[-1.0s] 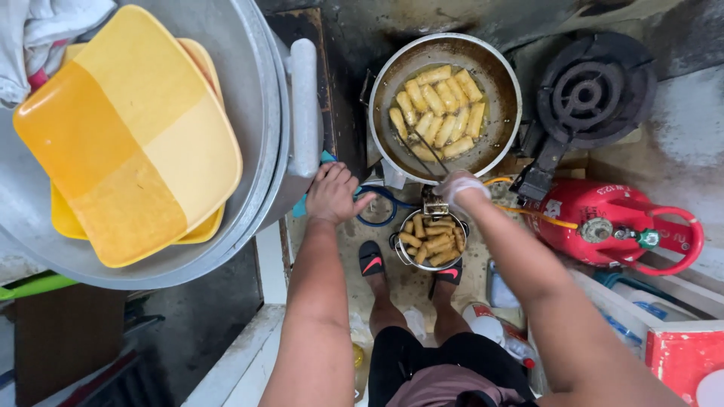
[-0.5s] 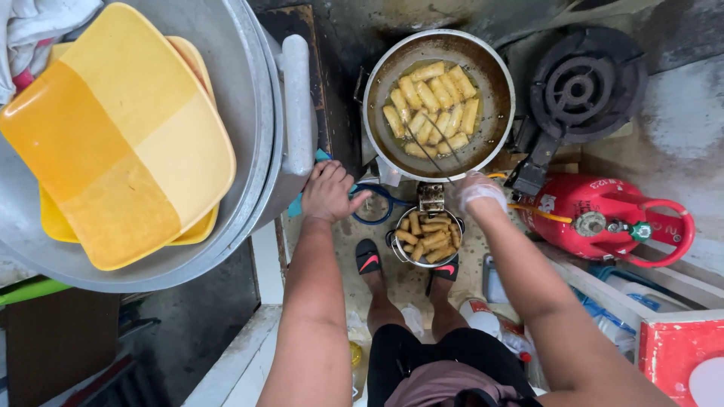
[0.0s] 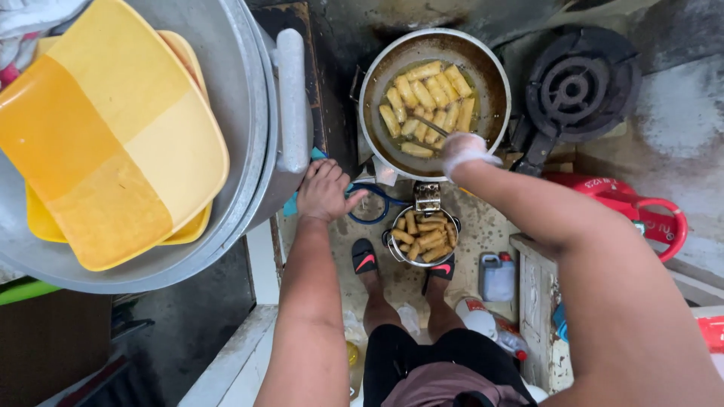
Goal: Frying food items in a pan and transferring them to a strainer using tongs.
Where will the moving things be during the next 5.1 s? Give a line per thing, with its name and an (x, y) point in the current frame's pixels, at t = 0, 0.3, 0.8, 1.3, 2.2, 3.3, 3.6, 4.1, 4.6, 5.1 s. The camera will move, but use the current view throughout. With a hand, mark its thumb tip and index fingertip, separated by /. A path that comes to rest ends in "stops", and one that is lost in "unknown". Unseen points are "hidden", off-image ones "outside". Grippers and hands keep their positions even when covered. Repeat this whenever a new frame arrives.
metal tongs: (432, 127) (425, 125) (437, 151) (437, 163) (419, 149) (415, 151) (422, 150) (417, 154) (416, 153) (424, 148)
right hand: (453, 153)/(454, 157) (445, 152)/(446, 154) (458, 194)/(458, 202) (454, 210)/(461, 215) (431, 193)/(439, 195) (434, 192)/(440, 198) (436, 189)/(443, 195) (427, 197)/(438, 202) (423, 193)/(436, 197) (433, 187)/(448, 192)

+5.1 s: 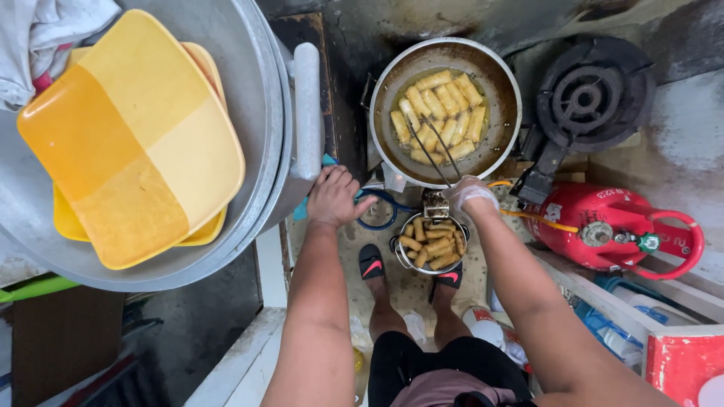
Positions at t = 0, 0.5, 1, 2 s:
metal tongs: (434, 153) (427, 131) (447, 162) (453, 162)
right hand: (444, 191)/(458, 197) (439, 165)/(449, 163) (474, 204)/(475, 211) (465, 220)/(474, 221)

